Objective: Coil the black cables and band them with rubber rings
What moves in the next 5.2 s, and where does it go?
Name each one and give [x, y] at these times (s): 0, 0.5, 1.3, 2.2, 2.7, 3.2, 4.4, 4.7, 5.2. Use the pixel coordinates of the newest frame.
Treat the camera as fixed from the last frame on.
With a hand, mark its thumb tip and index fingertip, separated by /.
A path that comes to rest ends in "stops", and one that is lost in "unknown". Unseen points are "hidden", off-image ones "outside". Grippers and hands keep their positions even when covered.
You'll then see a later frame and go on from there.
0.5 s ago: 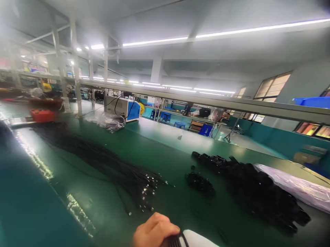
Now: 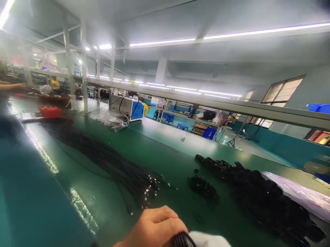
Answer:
coiled black cable: [181, 241] [176, 232] [174, 228] [224, 208] [218, 206] [202, 214] [194, 227] [196, 221] [184, 217]
black rubber ring: hidden hidden hidden hidden [189, 201] [174, 203] hidden hidden hidden
left hand: [178, 232]/[187, 236] [168, 219]/[179, 225] [168, 214]/[166, 212] [182, 202]/[185, 200] [193, 200]/[190, 202] [179, 196]/[175, 203] [172, 225]/[173, 232] [183, 199]/[179, 200] [183, 203]/[189, 196]

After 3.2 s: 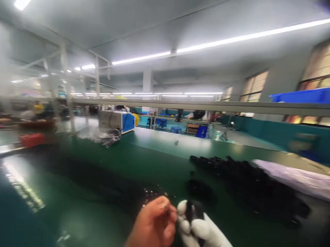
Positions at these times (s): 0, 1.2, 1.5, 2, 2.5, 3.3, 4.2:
coiled black cable: [195, 218] [191, 234] [189, 227] [180, 226] [172, 217] [170, 221] [169, 219]
left hand: [171, 205]/[170, 212] [171, 237]/[172, 245] [174, 207]/[172, 208] [176, 211]/[183, 202] [173, 220]/[170, 220] [160, 212]/[172, 209] [163, 219]/[171, 203]
right hand: [191, 224]/[182, 211] [177, 243]/[174, 222] [183, 233]/[176, 211] [183, 203]/[167, 215] [172, 234]/[164, 213] [172, 237]/[163, 216] [175, 219]/[163, 213]

